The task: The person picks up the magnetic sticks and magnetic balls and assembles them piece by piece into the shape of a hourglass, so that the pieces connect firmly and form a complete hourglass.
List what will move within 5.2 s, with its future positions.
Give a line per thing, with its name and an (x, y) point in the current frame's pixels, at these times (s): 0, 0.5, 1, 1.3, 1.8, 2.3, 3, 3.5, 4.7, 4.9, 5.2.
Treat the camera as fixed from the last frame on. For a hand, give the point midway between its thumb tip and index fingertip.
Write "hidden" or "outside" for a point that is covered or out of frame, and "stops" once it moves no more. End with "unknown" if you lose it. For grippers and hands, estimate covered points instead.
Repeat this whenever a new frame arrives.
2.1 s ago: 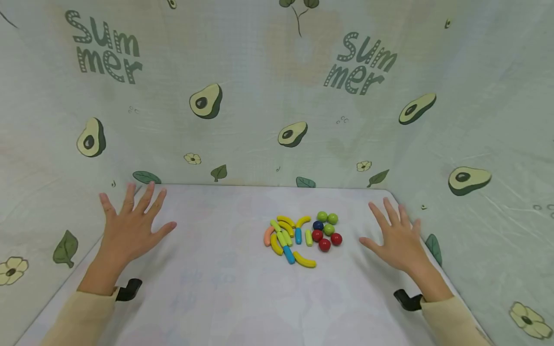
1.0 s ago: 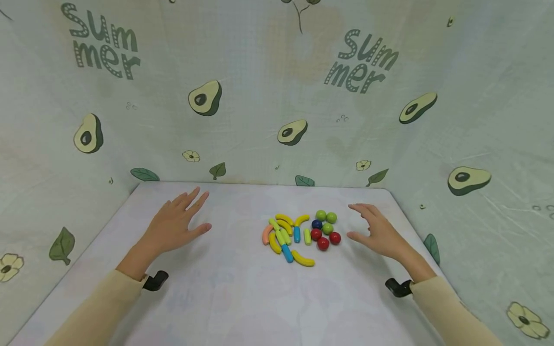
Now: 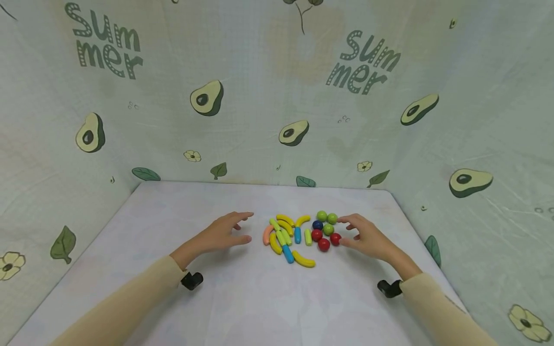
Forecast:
pink curved magnetic stick: (267, 235) (267, 235) (267, 234) (267, 233) (265, 232) (262, 232) (255, 233) (244, 241) (237, 245) stops
left hand: (252, 229) (266, 231) (272, 235) (272, 236) (269, 236) (266, 235) (257, 235) (247, 243) (241, 246) stops
right hand: (343, 233) (339, 234) (337, 238) (336, 240) (337, 242) (337, 242) (337, 242) (337, 242) (340, 242) (339, 242) (333, 239)

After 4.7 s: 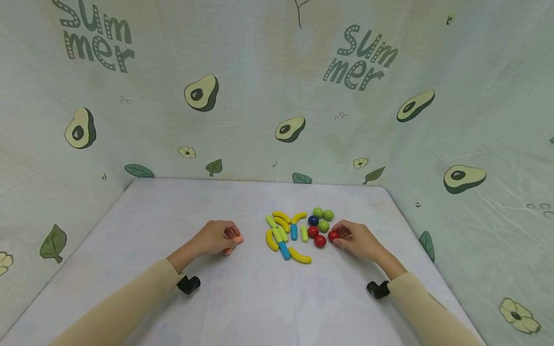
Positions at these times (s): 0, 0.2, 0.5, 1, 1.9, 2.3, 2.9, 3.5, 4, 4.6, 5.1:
red magnetic ball: (333, 235) (334, 235) (327, 232) (304, 232) (269, 236) (259, 241) (256, 239) (253, 239) stops
right hand: (336, 239) (336, 238) (329, 236) (304, 236) (268, 240) (257, 244) (254, 242) stops

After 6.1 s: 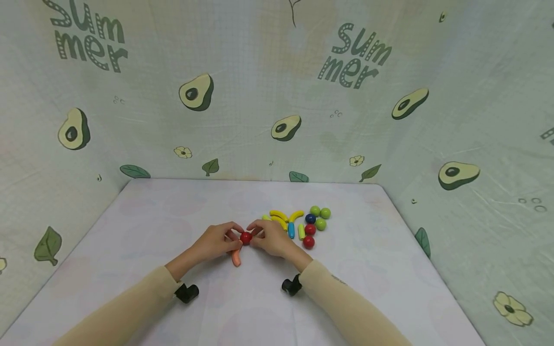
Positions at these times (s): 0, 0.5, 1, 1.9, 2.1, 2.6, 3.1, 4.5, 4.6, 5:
yellow curved magnetic stick: hidden (267, 234) (267, 232) (261, 235) (260, 235) (259, 233) (258, 230) (252, 230) stops
right hand: (248, 238) (264, 235) (267, 230) (260, 237) (259, 237) (259, 235) (259, 231) (255, 232) stops

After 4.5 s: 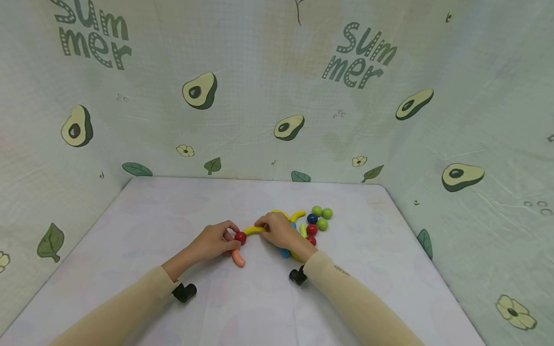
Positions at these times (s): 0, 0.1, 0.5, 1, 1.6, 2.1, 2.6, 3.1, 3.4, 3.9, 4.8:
right hand: (257, 231) (257, 231) (256, 230) (253, 232) (252, 233) (256, 233) (281, 233) (305, 243) stops

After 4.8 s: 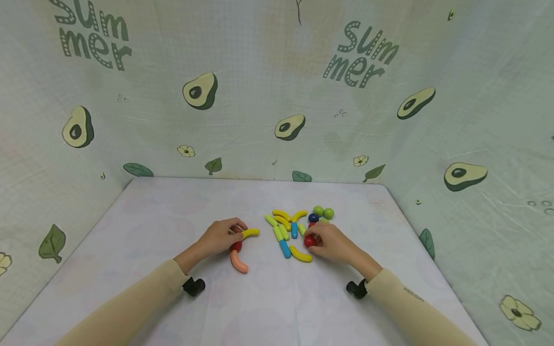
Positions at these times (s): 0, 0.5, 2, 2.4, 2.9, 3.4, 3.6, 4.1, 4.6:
pink curved magnetic stick: (237, 264) (237, 264) (237, 264) (237, 265) (244, 266) (251, 268) (254, 269) stops
red magnetic ball: (236, 246) (236, 246) (235, 246) (235, 247) (237, 249) (239, 253) (240, 256) stops
red magnetic ball: (310, 241) (310, 243) (266, 233) (263, 233) (261, 230) (258, 230) (256, 231) (253, 232) (252, 234)
right hand: (309, 247) (310, 249) (263, 237) (260, 236) (260, 233) (258, 232) (256, 233) (253, 234) (259, 234)

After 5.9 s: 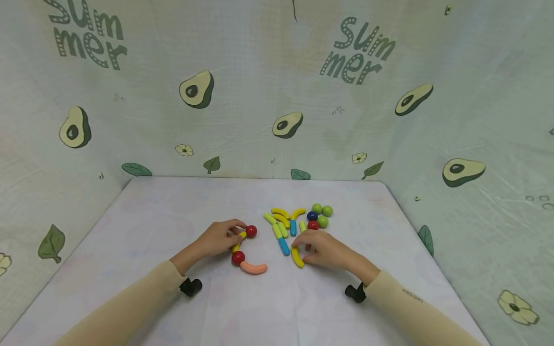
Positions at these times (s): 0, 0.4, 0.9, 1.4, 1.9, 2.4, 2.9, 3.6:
yellow curved magnetic stick: (296, 258) (294, 260) (294, 263) (292, 261) (277, 234) (267, 225) (264, 226) (256, 227)
right hand: (299, 257) (296, 263) (296, 267) (293, 267) (277, 239) (266, 228) (263, 228) (258, 229)

